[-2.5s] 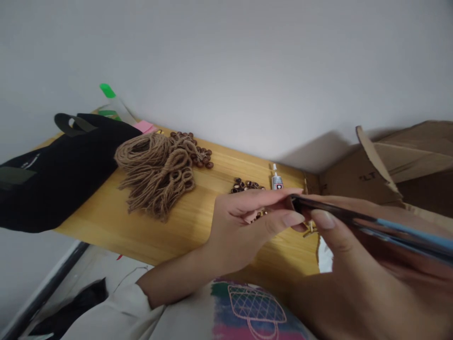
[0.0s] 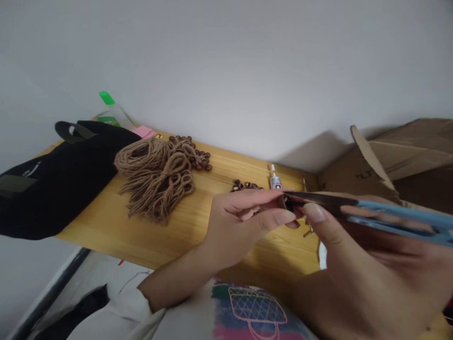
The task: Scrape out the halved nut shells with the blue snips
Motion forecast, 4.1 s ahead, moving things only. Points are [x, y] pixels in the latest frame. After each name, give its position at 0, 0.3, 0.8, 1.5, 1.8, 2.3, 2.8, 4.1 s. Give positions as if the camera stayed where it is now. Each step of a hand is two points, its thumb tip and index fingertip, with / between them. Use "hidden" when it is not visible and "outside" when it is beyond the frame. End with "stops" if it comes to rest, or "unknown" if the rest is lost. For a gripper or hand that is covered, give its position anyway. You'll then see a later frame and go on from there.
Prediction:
left hand: [314, 224]/[302, 196] [311, 222]/[299, 192] [312, 225]/[303, 195] [313, 220]/[299, 190] [309, 220]/[295, 191] [298, 205]/[297, 194] [308, 216]/[301, 189] [312, 219]/[301, 189]
right hand: [297, 217]/[334, 207] [301, 212]/[337, 209] [301, 207]/[323, 209] unknown

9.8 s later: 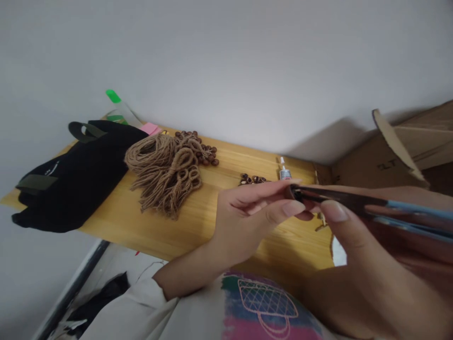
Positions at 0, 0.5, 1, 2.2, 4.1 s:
blue thread snips: [379, 209] [381, 209] [384, 211] [377, 210] [429, 224]
dark halved nut shell: [295, 193] [298, 196] [300, 197] [295, 195] [312, 197]
left hand: [318, 206]/[312, 184] [325, 216]/[315, 186] [327, 219]/[323, 187] [317, 214]/[313, 186] [319, 207]/[322, 187]
right hand: [325, 201]/[325, 196] [323, 196]/[331, 194] [316, 209]/[319, 196] [316, 199]/[318, 194] [354, 202]/[345, 198]

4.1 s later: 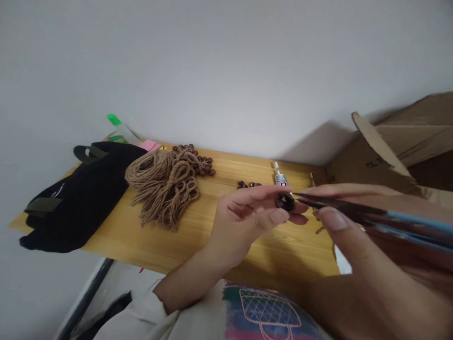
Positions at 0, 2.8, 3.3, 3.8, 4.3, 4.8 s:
blue thread snips: [379, 219] [345, 217] [346, 218] [346, 218] [347, 209] [353, 215]
left hand: [291, 211]/[292, 192] [292, 214]/[286, 196] [293, 221]/[287, 196] [291, 214]/[287, 198] [283, 212]/[286, 202] [287, 212]/[291, 205]
right hand: [320, 204]/[315, 201] [298, 206]/[293, 206] unknown

